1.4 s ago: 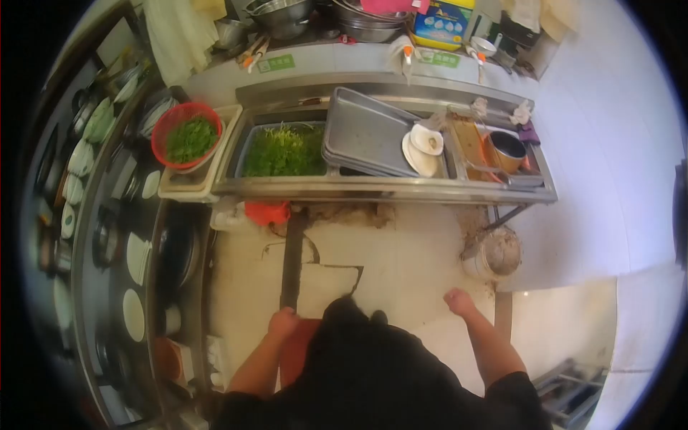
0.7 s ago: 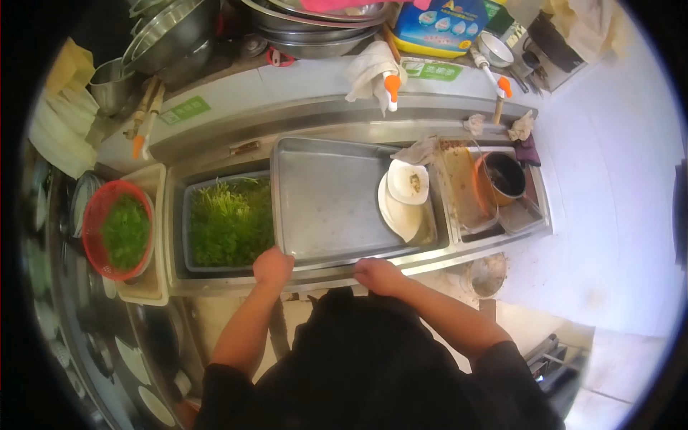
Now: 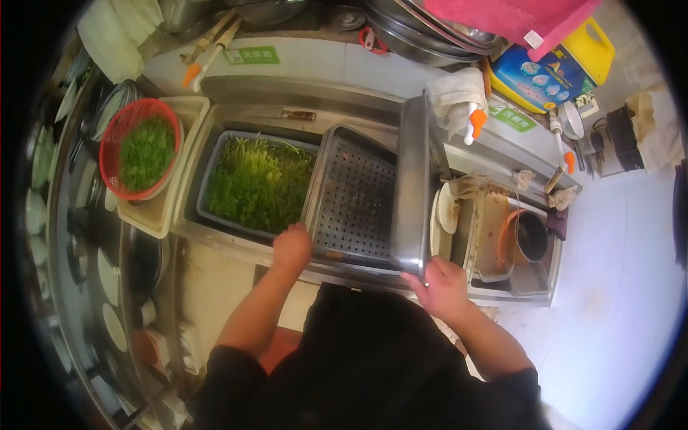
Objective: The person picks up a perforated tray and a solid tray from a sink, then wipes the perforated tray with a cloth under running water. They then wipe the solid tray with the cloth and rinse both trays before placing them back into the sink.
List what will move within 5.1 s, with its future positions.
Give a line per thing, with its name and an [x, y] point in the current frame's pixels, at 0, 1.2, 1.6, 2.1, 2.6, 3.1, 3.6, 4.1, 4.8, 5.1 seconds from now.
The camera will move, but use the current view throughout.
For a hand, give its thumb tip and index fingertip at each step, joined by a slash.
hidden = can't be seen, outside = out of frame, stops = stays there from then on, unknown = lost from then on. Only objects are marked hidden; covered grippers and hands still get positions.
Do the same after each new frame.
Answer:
perforated steel tray: [357, 199] [366, 204] [358, 204] [384, 198] [411, 203] [379, 168] [319, 203] [222, 254] [237, 355] [275, 421]
solid steel tray: [417, 185] [444, 189] [428, 189] [445, 185] [479, 191] [453, 240] [443, 227] [379, 213] [419, 203] [419, 203]
white leaf-shaped plate: [436, 224] hidden hidden hidden hidden [437, 228] [437, 229] [415, 221] [415, 209] [415, 209]
left hand: [308, 238]/[300, 234] [331, 249]/[323, 242] [308, 232]/[296, 219] [349, 228]/[338, 216] [389, 188]/[385, 183] [338, 162]/[338, 148] [138, 257]/[154, 198] [109, 314]/[111, 288] [124, 409]/[120, 384] unknown
right hand: [407, 278]/[430, 280] [439, 276]/[445, 264] [420, 277]/[429, 263] [450, 259]/[455, 258] [515, 255]/[517, 264] [450, 330]/[473, 336] [388, 288]/[407, 295] [313, 253]/[335, 253] [355, 333]/[345, 329] [373, 374]/[363, 372]

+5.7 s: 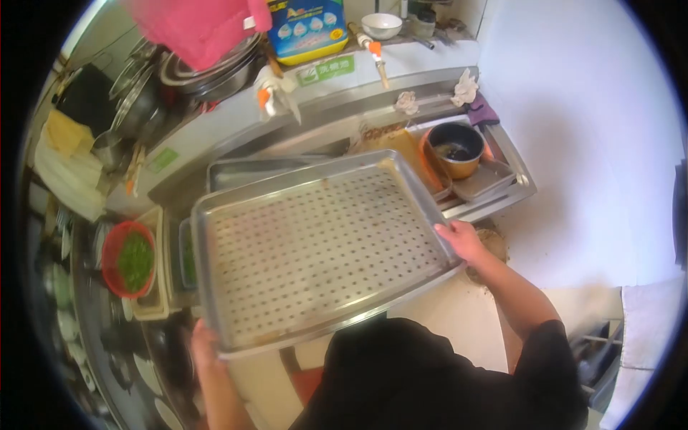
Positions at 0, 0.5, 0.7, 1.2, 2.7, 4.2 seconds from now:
perforated steel tray: [320, 249] [396, 183] [399, 174] [399, 177] [416, 170] [420, 166]
solid steel tray: hidden [402, 163] [407, 148] hidden hidden hidden
white dishcloth: [464, 88] [464, 88] [464, 88] [464, 88] [416, 114] outside
left hand: [212, 333]/[211, 314] [320, 208]/[321, 197] [339, 197]/[338, 188] [345, 202]/[345, 201] [367, 182]/[356, 183] outside
right hand: [437, 228]/[445, 238] [485, 158]/[494, 166] [477, 136]/[487, 133] [385, 54]/[386, 50] [417, 128]/[417, 118] outside

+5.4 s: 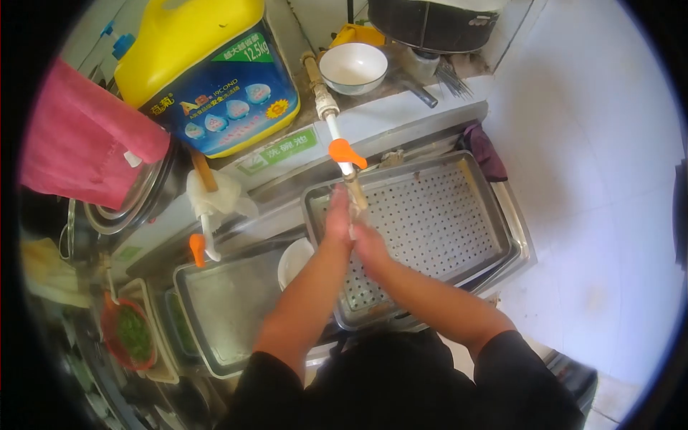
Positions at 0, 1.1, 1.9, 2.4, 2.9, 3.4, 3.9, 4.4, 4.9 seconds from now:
white dishcloth: [353, 226] [331, 233] [381, 190] [363, 233] [385, 236] [428, 221] [391, 271] [350, 296] [369, 242]
left hand: [340, 195]/[350, 193] [325, 252]/[318, 253] [326, 251]/[322, 253] [326, 251]/[322, 253] [326, 252]/[322, 255] [326, 251]/[323, 254] [325, 251]/[322, 255] [328, 266]/[324, 270] [328, 265]/[324, 267]
right hand: [357, 220]/[352, 224] [335, 249]/[328, 231] [379, 201]/[372, 186] [369, 246]/[365, 234] [385, 255]/[389, 234] [420, 231]/[431, 215] [435, 259]/[430, 242] [355, 288]/[349, 282] [370, 253]/[371, 242]

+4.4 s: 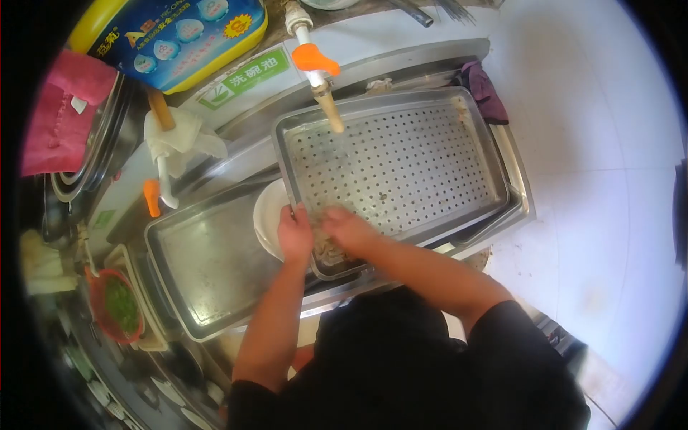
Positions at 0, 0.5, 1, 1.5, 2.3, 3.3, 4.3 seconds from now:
white dishcloth: [328, 242] [350, 178] [432, 214] [346, 234] [370, 124] [277, 136] [434, 189]
left hand: [301, 206]/[298, 211] [302, 205]/[298, 208] [301, 205]/[297, 211] [302, 205]/[297, 211] [302, 205]/[284, 191] [283, 211]/[296, 207] [301, 196]/[296, 206]
right hand: [333, 233]/[326, 225] [350, 191]/[352, 179] [442, 215]/[442, 212] [352, 252]/[348, 234] [384, 111]/[394, 106] [277, 141]/[282, 148] [427, 216]/[437, 196]

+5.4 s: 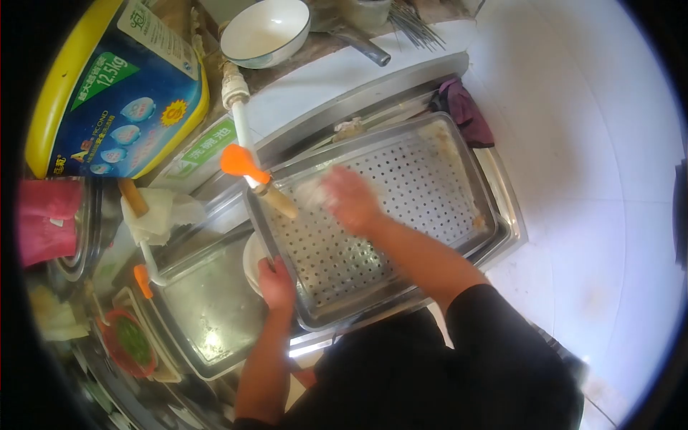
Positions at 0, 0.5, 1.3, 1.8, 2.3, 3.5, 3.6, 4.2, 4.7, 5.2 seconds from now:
white dishcloth: [316, 191] [437, 181] [472, 214] [419, 198] [461, 200] [399, 161] [417, 134] [369, 160] [302, 161] [293, 262]
left hand: [277, 259]/[274, 266] [278, 259]/[274, 265] [278, 259]/[275, 268] [278, 258]/[276, 267] [278, 259]/[274, 263] [277, 260]/[267, 259] [277, 259]/[268, 258] [277, 259]/[272, 261] [278, 260]/[271, 260] [275, 294]/[275, 289]
right hand: [331, 205]/[328, 178] [421, 201]/[445, 185] [457, 243]/[467, 225] [436, 217]/[431, 204] [476, 200]/[472, 194] [399, 141]/[404, 131] [418, 126]/[426, 117] [374, 144]/[370, 134] [294, 172]/[285, 161] [291, 288]/[285, 268]

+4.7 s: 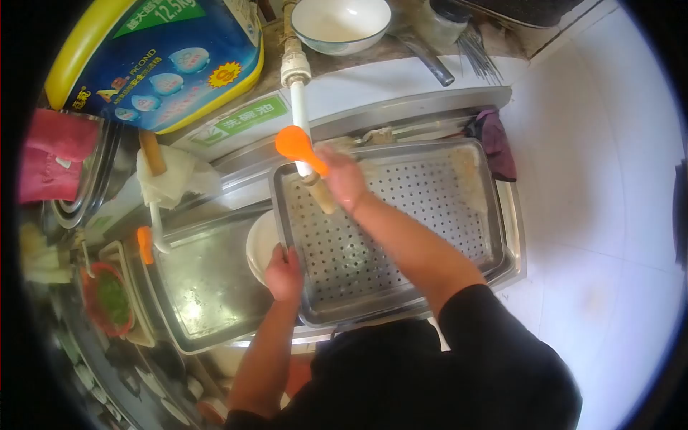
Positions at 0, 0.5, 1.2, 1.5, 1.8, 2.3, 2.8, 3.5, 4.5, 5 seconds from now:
perforated steel tray: [387, 229] [387, 232] [395, 238] [397, 238] [397, 237] [397, 260] [383, 359] [356, 334] [368, 286] [364, 278]
white dishcloth: [339, 156] [306, 254] [415, 260] [385, 293] [392, 286] [404, 306] [467, 349] [483, 255] [350, 174] [339, 184]
left hand: [292, 250]/[283, 248] [283, 284]/[283, 278] [306, 301]/[292, 300] [305, 300]/[291, 301] [304, 300]/[292, 304] [295, 314]/[292, 314] [257, 387]/[257, 387] [259, 334]/[250, 319] [274, 308]/[300, 308] [280, 317]/[306, 313]
right hand: [328, 165]/[320, 152] [299, 280]/[297, 259] [408, 274]/[414, 254] [385, 317]/[384, 297] [389, 318]/[383, 307] [405, 341]/[399, 334] [456, 363]/[471, 357] [469, 315]/[475, 259] [357, 199]/[358, 181] [348, 200]/[349, 178]

